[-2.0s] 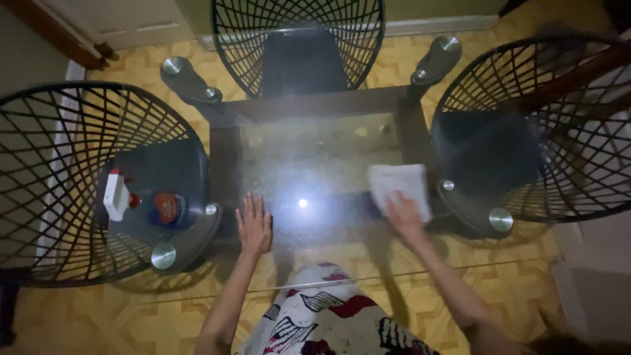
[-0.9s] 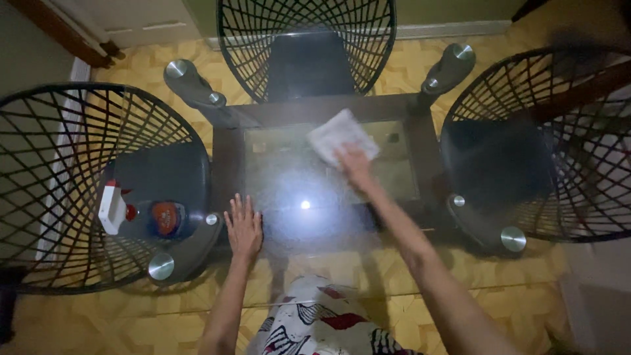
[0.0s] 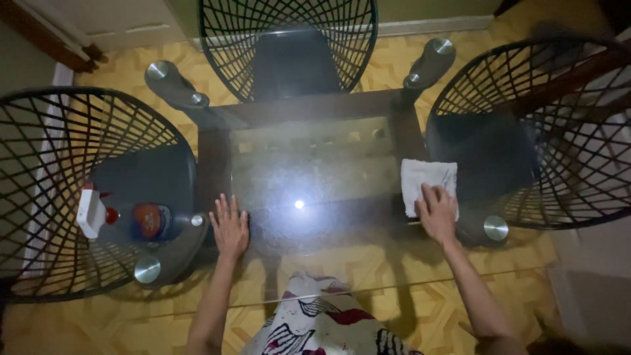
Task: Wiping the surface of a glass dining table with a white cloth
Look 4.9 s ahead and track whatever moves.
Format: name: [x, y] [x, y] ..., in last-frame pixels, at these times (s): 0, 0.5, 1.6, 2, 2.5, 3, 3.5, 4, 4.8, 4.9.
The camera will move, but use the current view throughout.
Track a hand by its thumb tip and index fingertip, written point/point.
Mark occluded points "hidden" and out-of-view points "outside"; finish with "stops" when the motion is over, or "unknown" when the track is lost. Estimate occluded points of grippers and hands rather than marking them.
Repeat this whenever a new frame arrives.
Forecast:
white cloth: [429, 187] [355, 192] [521, 180] [469, 208] [485, 203] [496, 237] [464, 175] [379, 160] [445, 126] [393, 125]
left hand: [245, 214]/[234, 197] [267, 207]/[255, 190] [309, 212]/[294, 195] [322, 217]/[305, 198] [331, 221]/[317, 202] [335, 219]/[319, 198] [319, 198]/[302, 181] stops
right hand: [419, 200]/[423, 185] [339, 211]/[337, 193] [502, 181]/[508, 168] [444, 217]/[456, 198] [468, 213]/[468, 196] [470, 241]/[478, 225] [450, 189]/[446, 175] [368, 176]/[362, 164] [419, 131]/[429, 130] [374, 139]/[379, 133]

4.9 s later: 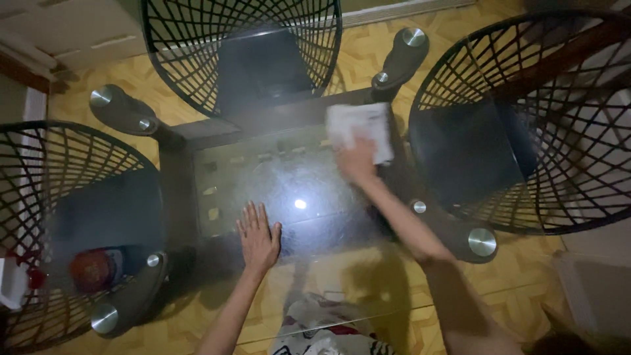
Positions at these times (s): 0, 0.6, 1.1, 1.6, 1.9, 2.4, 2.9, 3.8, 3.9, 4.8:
white cloth: [359, 133] [452, 94] [450, 108] [306, 139] [383, 136] [417, 128] [340, 77] [308, 57] [272, 67] [274, 71]
left hand: [280, 225]/[261, 205] [278, 223]/[261, 204] [279, 226]/[262, 206] [276, 224]/[260, 205] [267, 212]/[252, 194] [249, 197]/[232, 181] [251, 199]/[233, 180] [248, 197]/[231, 179] stops
right hand: [340, 150]/[345, 142] [434, 110]/[442, 99] [428, 115]/[434, 106] [297, 159]/[296, 146] [368, 150]/[367, 143] [395, 142]/[397, 129] [336, 94]/[336, 83] [302, 88]/[298, 67] [280, 93]/[266, 75] [272, 91]/[265, 77]

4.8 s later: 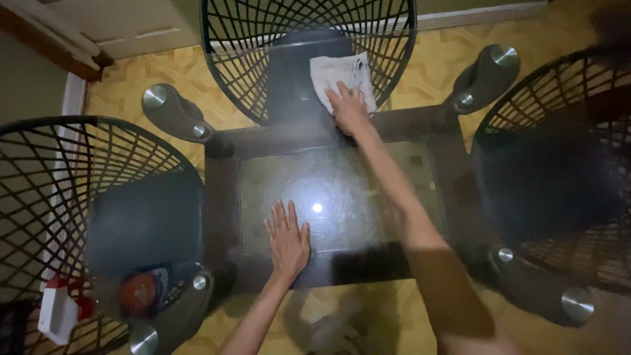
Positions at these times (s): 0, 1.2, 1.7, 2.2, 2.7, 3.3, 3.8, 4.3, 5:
white cloth: [342, 83] [317, 157] [350, 98] [336, 98] [245, 96] [313, 111] [272, 138] [332, 118] [237, 106]
spray bottle with white and red trigger: [118, 299] [118, 299] [118, 299] [118, 299] [118, 299] [118, 299] [133, 281] [109, 242] [105, 254]
left hand: [306, 224]/[290, 202] [225, 210]/[212, 192] [226, 223]/[210, 203] [218, 224]/[202, 205] [214, 224]/[200, 206] [194, 302]/[187, 288] [170, 278]/[144, 283] [149, 249]/[127, 249] [146, 256]/[126, 251]
right hand: [336, 105]/[330, 89] [320, 181]/[316, 168] [334, 122]/[334, 102] [315, 112]/[320, 101] [234, 118]/[231, 101] [298, 132]/[295, 116] [263, 164]/[257, 147] [315, 139]/[313, 124] [239, 129]/[233, 118]

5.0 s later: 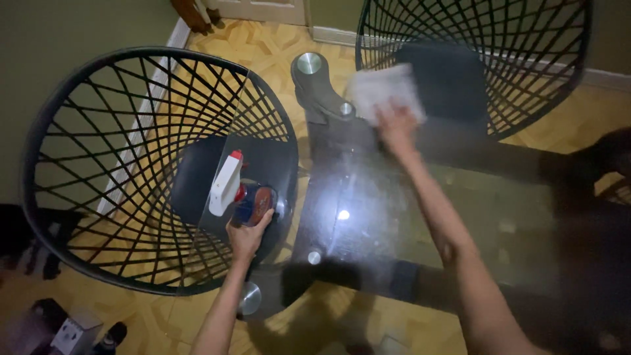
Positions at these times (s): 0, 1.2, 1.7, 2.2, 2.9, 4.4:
white cloth: [387, 96] [402, 66] [266, 107] [421, 139] [254, 145] [317, 196]
spray bottle with white and red trigger: [249, 199] [253, 199] [250, 197] [250, 196] [238, 226] [240, 249]
left hand: [270, 213]/[252, 202] [272, 211]/[255, 202] [271, 212]/[255, 201] [270, 211]/[253, 201] [263, 232]/[243, 223] [267, 260]/[243, 257]
right hand: [379, 119]/[377, 107] [377, 66]/[390, 65] [260, 134]/[254, 122] [393, 155]/[397, 141] [247, 174]/[240, 161] [311, 228]/[302, 215]

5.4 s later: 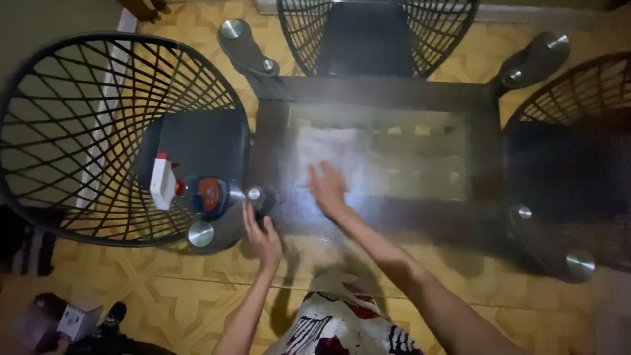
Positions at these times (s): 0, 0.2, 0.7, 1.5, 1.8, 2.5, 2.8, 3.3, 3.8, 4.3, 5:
white cloth: [329, 158] [310, 174] [444, 188] [453, 207] [409, 197] [502, 183] [448, 208] [563, 199] [519, 213] [447, 195] [520, 220]
left hand: [263, 217]/[247, 203] [272, 198]/[255, 182] [276, 201]/[263, 181] [299, 195]/[285, 174] [300, 194]/[285, 173] [301, 195]/[286, 174] [299, 194]/[285, 173] [301, 194]/[287, 173] [301, 194]/[287, 173] [299, 194]/[284, 174] [313, 208]/[296, 188]
right hand: [311, 182]/[310, 167] [300, 200]/[298, 184] [425, 213]/[427, 194] [433, 229]/[436, 210] [394, 215]/[390, 197] [478, 188]/[482, 175] [430, 224]/[427, 206] [538, 190]/[547, 195] [498, 228]/[498, 211] [428, 198]/[433, 192] [496, 216]/[507, 215]

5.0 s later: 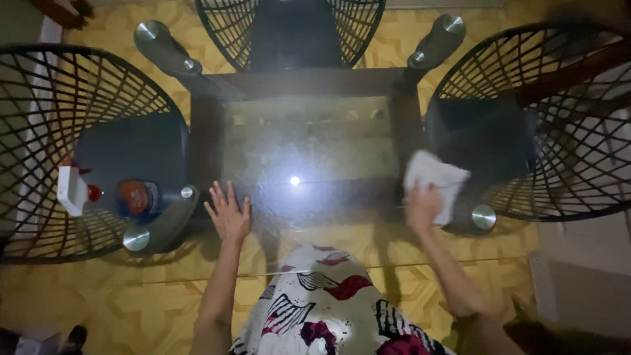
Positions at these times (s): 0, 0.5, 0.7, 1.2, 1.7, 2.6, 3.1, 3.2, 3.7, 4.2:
white cloth: [435, 186] [482, 188] [522, 180] [522, 206] [442, 185] [383, 195] [342, 190] [324, 186] [240, 182] [317, 211]
left hand: [248, 199]/[230, 183] [247, 200]/[229, 183] [248, 200]/[230, 183] [247, 199]/[229, 183] [248, 199]/[230, 183] [210, 226]/[198, 209] stops
right hand: [415, 186]/[426, 184] [465, 202]/[467, 186] [493, 181]/[505, 168] [495, 205]/[502, 194] [417, 186]/[427, 180] [367, 211]/[366, 194] [323, 209]/[325, 192] [305, 206]/[306, 189] [227, 201]/[225, 186] [303, 229]/[300, 214]

